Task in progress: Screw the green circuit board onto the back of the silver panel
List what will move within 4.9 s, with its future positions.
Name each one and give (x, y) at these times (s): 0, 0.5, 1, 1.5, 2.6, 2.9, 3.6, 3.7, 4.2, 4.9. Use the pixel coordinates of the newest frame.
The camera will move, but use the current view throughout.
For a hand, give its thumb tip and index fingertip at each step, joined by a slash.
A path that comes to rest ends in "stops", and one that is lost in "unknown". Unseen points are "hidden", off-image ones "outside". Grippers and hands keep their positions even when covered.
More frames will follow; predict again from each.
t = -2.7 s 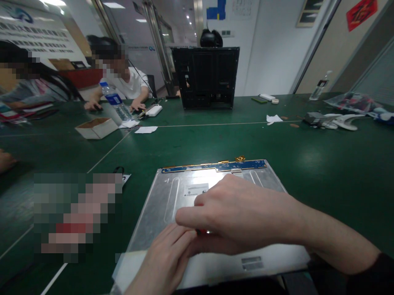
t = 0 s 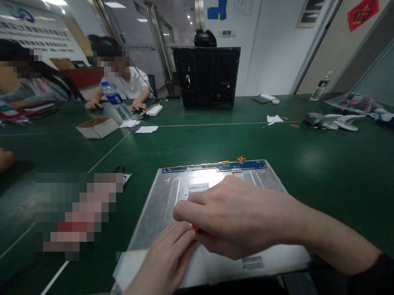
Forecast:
left hand: (194, 241)/(202, 243) (190, 243)/(198, 241) (194, 241)/(205, 235) (191, 240)/(196, 247) (189, 242)/(195, 245) (191, 241)/(193, 250) (192, 241)/(195, 253) (192, 240)/(198, 249) (192, 241)/(197, 251) (191, 240)/(198, 245)
right hand: (202, 235)/(186, 227) (191, 243)/(193, 227) (197, 239)/(187, 226) (193, 237)/(192, 228) (192, 245)/(188, 231) (195, 237)/(192, 230) (201, 237)/(189, 228) (202, 238)/(189, 229) (200, 238)/(188, 227) (195, 242)/(189, 227)

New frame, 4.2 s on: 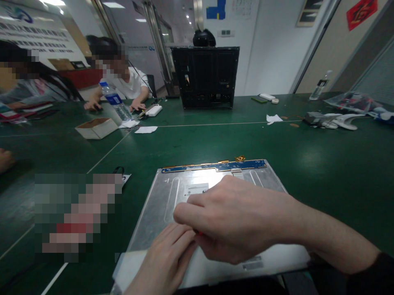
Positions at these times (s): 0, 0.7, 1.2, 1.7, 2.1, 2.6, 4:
left hand: (191, 242)/(196, 252) (190, 241)/(198, 246) (191, 240)/(197, 243) (192, 240)/(202, 239) (193, 240)/(195, 247) (191, 239)/(197, 242) (192, 240)/(200, 242)
right hand: (200, 239)/(187, 228) (195, 243)/(189, 227) (194, 245)/(187, 228) (201, 240)/(189, 229) (195, 236)/(187, 228) (193, 238)/(192, 226) (199, 238)/(188, 227)

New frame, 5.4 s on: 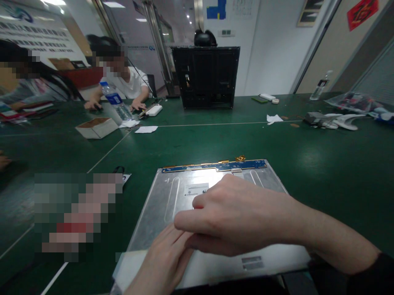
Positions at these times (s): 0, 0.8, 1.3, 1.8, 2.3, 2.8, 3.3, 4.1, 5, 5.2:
red-handled screwdriver: hidden (196, 230) (196, 232) (196, 233) (195, 221) (194, 210) (197, 233) hidden (196, 209) (197, 209)
right hand: (190, 240)/(188, 231) (198, 237)/(187, 226) (195, 235)/(187, 226) (195, 236)/(188, 227) (197, 236)/(187, 227) (200, 240)/(185, 231) (196, 241)/(185, 228) (192, 240)/(189, 228) (196, 237)/(187, 228) (195, 237)/(187, 228)

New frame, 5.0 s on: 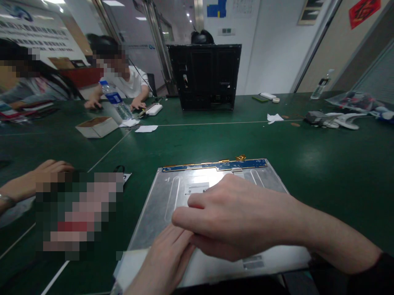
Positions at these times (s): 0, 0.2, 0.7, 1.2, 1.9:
red-handled screwdriver: (196, 209) (197, 209) (197, 233) (198, 230) hidden

